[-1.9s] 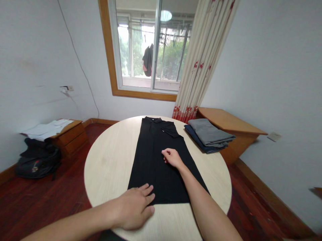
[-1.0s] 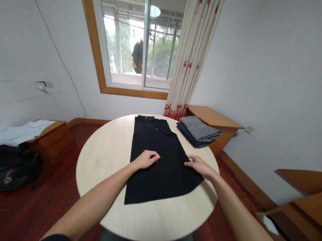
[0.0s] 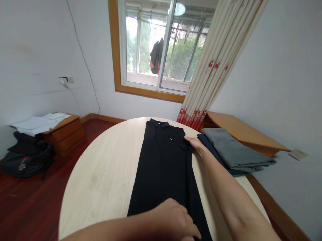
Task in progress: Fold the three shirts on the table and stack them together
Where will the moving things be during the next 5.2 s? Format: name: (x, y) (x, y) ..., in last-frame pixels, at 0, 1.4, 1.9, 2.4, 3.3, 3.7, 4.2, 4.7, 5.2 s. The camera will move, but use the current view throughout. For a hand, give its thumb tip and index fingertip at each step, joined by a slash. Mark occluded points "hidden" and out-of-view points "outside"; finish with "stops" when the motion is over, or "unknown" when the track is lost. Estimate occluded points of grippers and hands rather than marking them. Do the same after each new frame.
black polo shirt: (165, 174) (160, 169) (161, 168) (163, 168) (162, 177) (162, 177) (165, 200) (163, 157) (161, 161)
right hand: (184, 137)/(182, 138) (165, 127)/(166, 126) (163, 126)/(166, 123) (168, 128)/(168, 125) (184, 210)/(176, 186) (192, 192)/(183, 181) (200, 232)/(191, 235) (188, 144)/(187, 149) (178, 177)/(184, 175)

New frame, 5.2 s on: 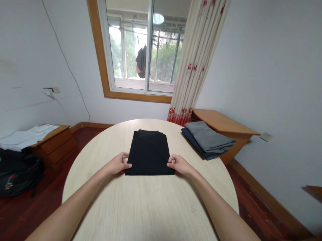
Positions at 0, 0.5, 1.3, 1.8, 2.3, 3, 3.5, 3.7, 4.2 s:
black polo shirt: (149, 153) (155, 179) (155, 174) (156, 173) (156, 173) (157, 160) (154, 157) (155, 159) (155, 161)
left hand: (134, 164)/(130, 156) (140, 156)/(134, 151) (144, 141)/(142, 137) (148, 170)/(149, 159) (125, 203)/(137, 185) (137, 159)/(140, 159) (138, 165)/(135, 152) (136, 165)/(136, 155) (155, 157)/(155, 150)
right hand: (165, 164)/(169, 162) (171, 162)/(173, 162) (171, 146)/(171, 142) (163, 167)/(165, 157) (186, 195)/(176, 180) (185, 166)/(179, 164) (171, 161)/(173, 153) (176, 164)/(177, 157) (155, 157)/(153, 148)

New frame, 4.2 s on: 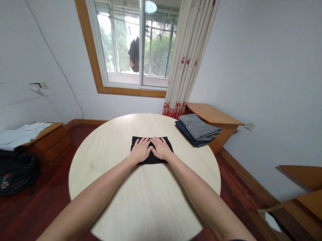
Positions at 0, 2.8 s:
left hand: (151, 147)/(151, 142) (147, 150)/(147, 151)

